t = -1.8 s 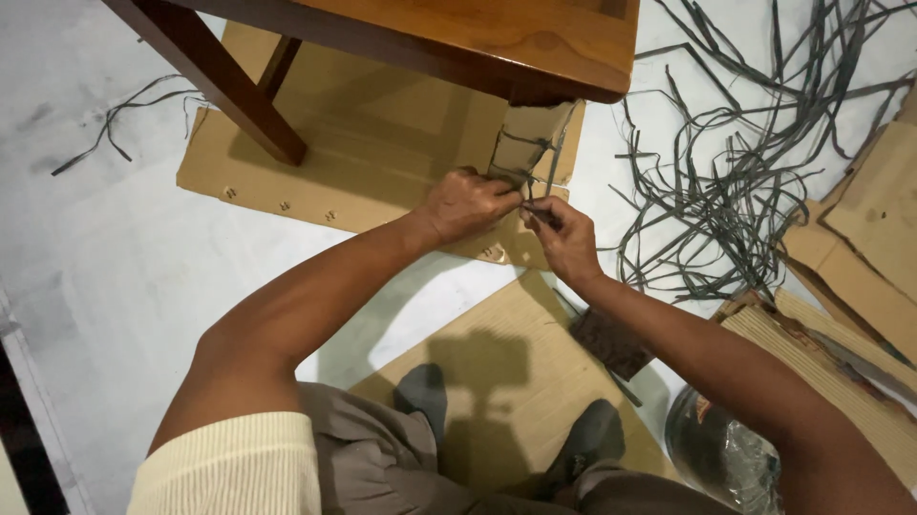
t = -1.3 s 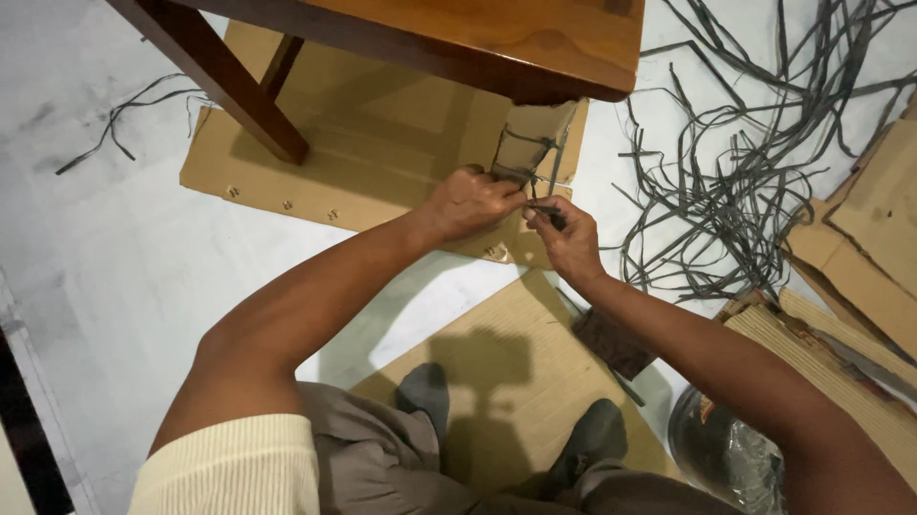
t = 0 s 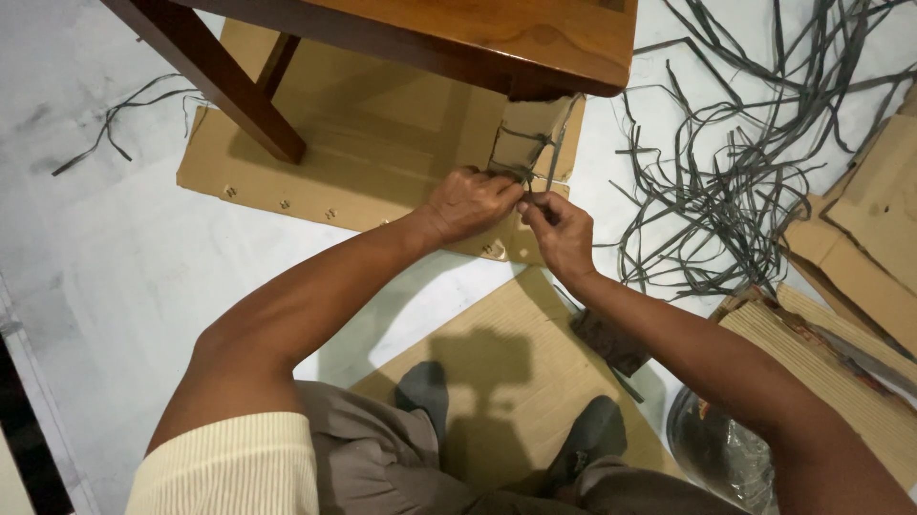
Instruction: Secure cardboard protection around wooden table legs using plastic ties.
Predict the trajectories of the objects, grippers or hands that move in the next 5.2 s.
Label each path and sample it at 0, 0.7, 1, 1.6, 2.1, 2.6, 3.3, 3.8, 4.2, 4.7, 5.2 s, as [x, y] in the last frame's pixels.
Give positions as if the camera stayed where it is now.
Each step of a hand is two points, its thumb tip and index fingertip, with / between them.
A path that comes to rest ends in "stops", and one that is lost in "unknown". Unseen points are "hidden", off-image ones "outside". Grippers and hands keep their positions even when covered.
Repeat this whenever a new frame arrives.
dark plastic tie strip: hidden hidden hidden hidden hidden hidden hidden hidden [671, 287] [656, 239] [618, 239]
left hand: [512, 191]/[505, 194] [505, 204]/[498, 196] [508, 201]/[504, 193] [508, 201]/[506, 197] [510, 193]/[501, 189] [511, 196]/[502, 192] [579, 241]/[571, 237] [608, 270]/[599, 264] [626, 285]/[617, 280] [633, 252]/[664, 233] [595, 239]/[583, 244]
right hand: [524, 206]/[523, 207] [519, 208]/[518, 200] [517, 211]/[517, 202] [517, 211]/[519, 205] [519, 213]/[522, 215] [520, 222]/[518, 218] [582, 258]/[581, 257] [689, 283]/[692, 274] [682, 290]/[682, 285] [655, 258]/[657, 247] [648, 241]/[648, 246]

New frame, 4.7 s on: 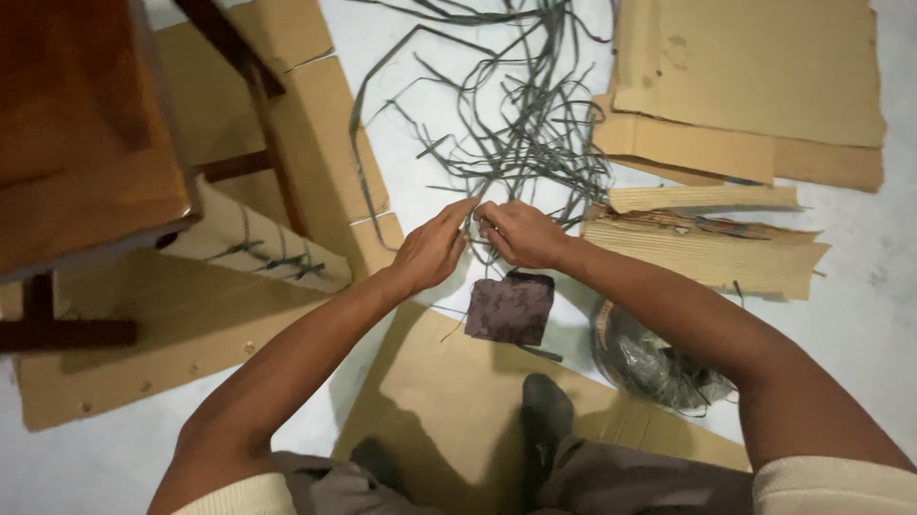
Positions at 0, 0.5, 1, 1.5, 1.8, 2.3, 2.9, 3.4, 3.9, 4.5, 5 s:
dark plastic tie strip: [474, 215] [442, 234] [430, 226] [351, 205] [351, 213] [344, 222] [356, 222] [367, 253] [361, 302] [372, 290] [364, 292]
left hand: [461, 238]/[476, 206] [421, 247]/[418, 254] [358, 303]/[359, 309] [311, 249]/[319, 230] [339, 256]/[322, 225] [317, 247]/[317, 229] [302, 260]/[301, 259] [320, 300]/[330, 290] [357, 289]/[359, 289] [375, 292]/[377, 291] [367, 304]/[375, 297]
right hand: [485, 231]/[481, 219] [465, 223]/[469, 226] [447, 217]/[451, 214] [367, 207]/[363, 207] [353, 220]/[344, 219] [353, 223]/[339, 225] [357, 230]/[351, 233] [386, 258]/[383, 255] [380, 300]/[372, 303] [375, 279]/[373, 274] [359, 280]/[362, 275]

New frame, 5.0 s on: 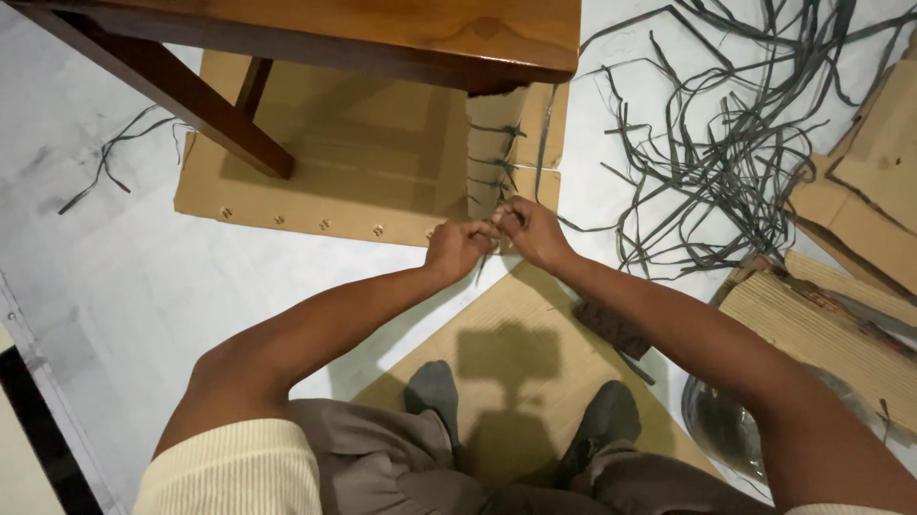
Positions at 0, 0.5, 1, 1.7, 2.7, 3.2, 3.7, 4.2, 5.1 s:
dark plastic tie strip: [491, 232] [489, 223] [490, 214] [486, 215] [489, 211] stops
left hand: [489, 244]/[498, 241] [482, 236]/[485, 231] [477, 226]/[481, 216] [480, 221]/[478, 224] [476, 221]/[479, 214] [481, 240]/[486, 230] [476, 238]/[471, 243] [471, 237]/[468, 240] [477, 244]/[477, 237]
right hand: [494, 219]/[496, 216] [504, 225]/[496, 219] [503, 220]/[499, 218] [495, 223]/[492, 219] [505, 220]/[497, 217] [500, 219]/[496, 214] [508, 222]/[509, 213] [515, 199]/[521, 194] [513, 220]/[505, 213]

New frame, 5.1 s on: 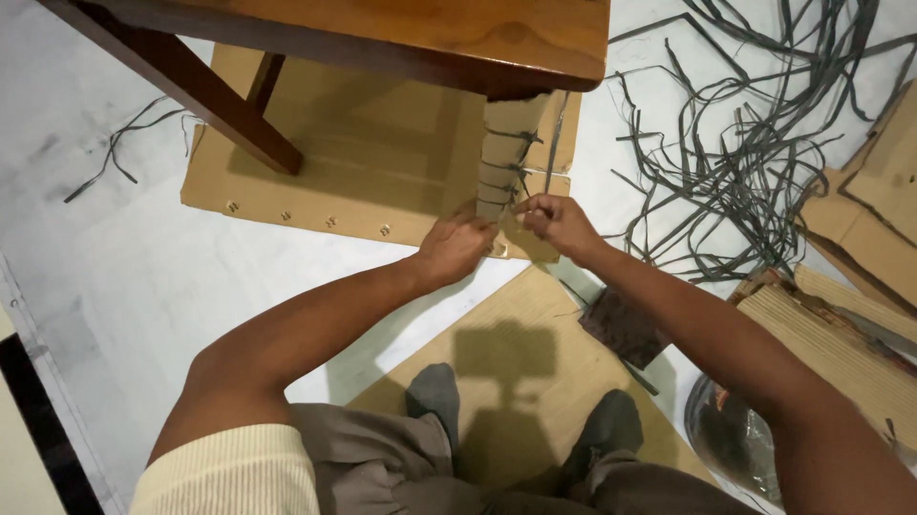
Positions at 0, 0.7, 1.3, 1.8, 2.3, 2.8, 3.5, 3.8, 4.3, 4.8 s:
left hand: [486, 244]/[486, 237] [496, 232]/[497, 231] [493, 217]/[501, 213] [500, 212]/[494, 212] [498, 210]/[497, 207] [497, 211]/[496, 207] [497, 207]/[496, 205] [496, 207]/[493, 208] [490, 208]/[490, 203] [488, 215]/[492, 210]
right hand: [523, 221]/[516, 213] [506, 224]/[501, 214] [510, 222]/[509, 218] [511, 219]/[512, 217] [510, 214]/[513, 208] [509, 213]/[510, 205] [508, 213]/[507, 204] [504, 212]/[506, 201] [502, 219]/[500, 209] [500, 214]/[495, 208]

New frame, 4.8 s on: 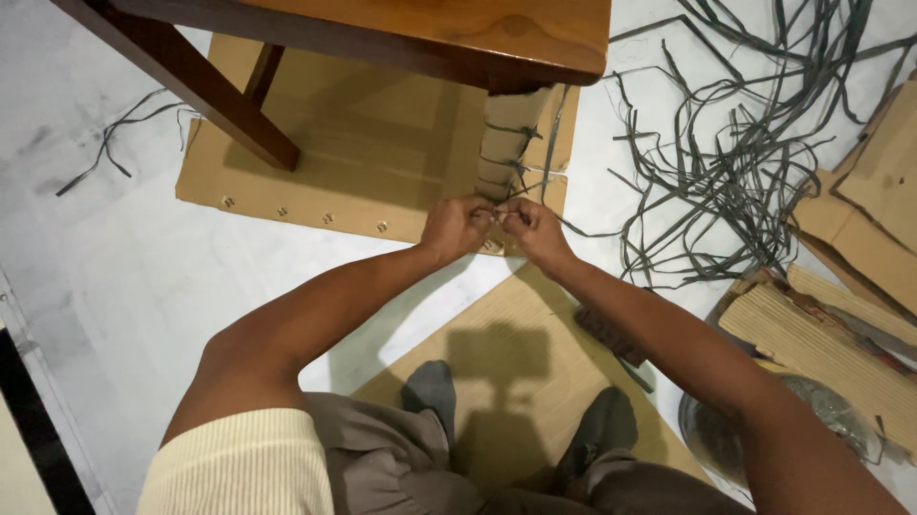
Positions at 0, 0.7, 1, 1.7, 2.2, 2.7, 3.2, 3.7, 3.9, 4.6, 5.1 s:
dark plastic tie strip: hidden hidden hidden hidden hidden hidden hidden hidden [683, 251] [612, 233] [570, 228]
left hand: [489, 218]/[493, 213] [491, 220]/[491, 214] [487, 216]/[488, 214] [485, 215]/[479, 211] [474, 210]/[479, 211] [501, 240]/[509, 222] [506, 245]/[500, 247] [546, 260]/[543, 261] [552, 264]/[550, 265] [571, 245]/[602, 225] [537, 240]/[539, 242]
right hand: [501, 218]/[496, 211] [502, 219]/[499, 209] [503, 221]/[500, 212] [530, 204]/[531, 203] [529, 235]/[526, 231] [522, 248]/[518, 243] [600, 249]/[597, 244] [698, 259]/[696, 237] [691, 252]/[690, 232] [629, 238]/[622, 231] [601, 227]/[594, 220]

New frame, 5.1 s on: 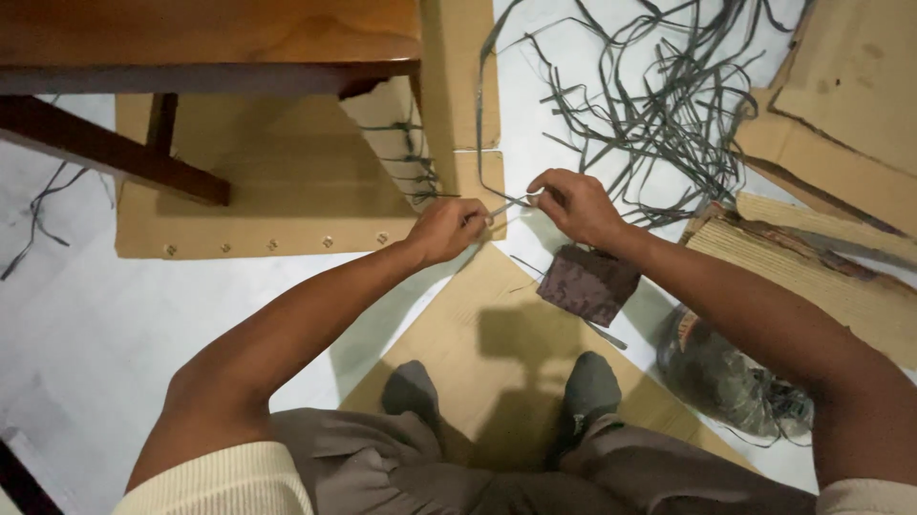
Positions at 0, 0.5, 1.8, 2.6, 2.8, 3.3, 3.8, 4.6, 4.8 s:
dark plastic tie strip: [512, 203] [470, 218] [459, 160] [474, 197] [475, 203] [462, 229] [451, 242] [445, 245] [444, 246]
left hand: [482, 221]/[486, 223] [442, 248]/[443, 241] [408, 177]/[411, 172] [400, 227]/[391, 230] [402, 245]/[394, 244] [430, 245]/[423, 252] [435, 250]/[437, 252] [441, 252]/[444, 252] [446, 250]/[447, 248]
right hand: [540, 197]/[532, 191] [506, 219]/[490, 214] [452, 181]/[461, 155] [488, 197]/[482, 197] [487, 207]/[487, 207] [479, 234]/[477, 238] [461, 258]/[455, 261] [454, 265]/[446, 266] [449, 270]/[439, 272]

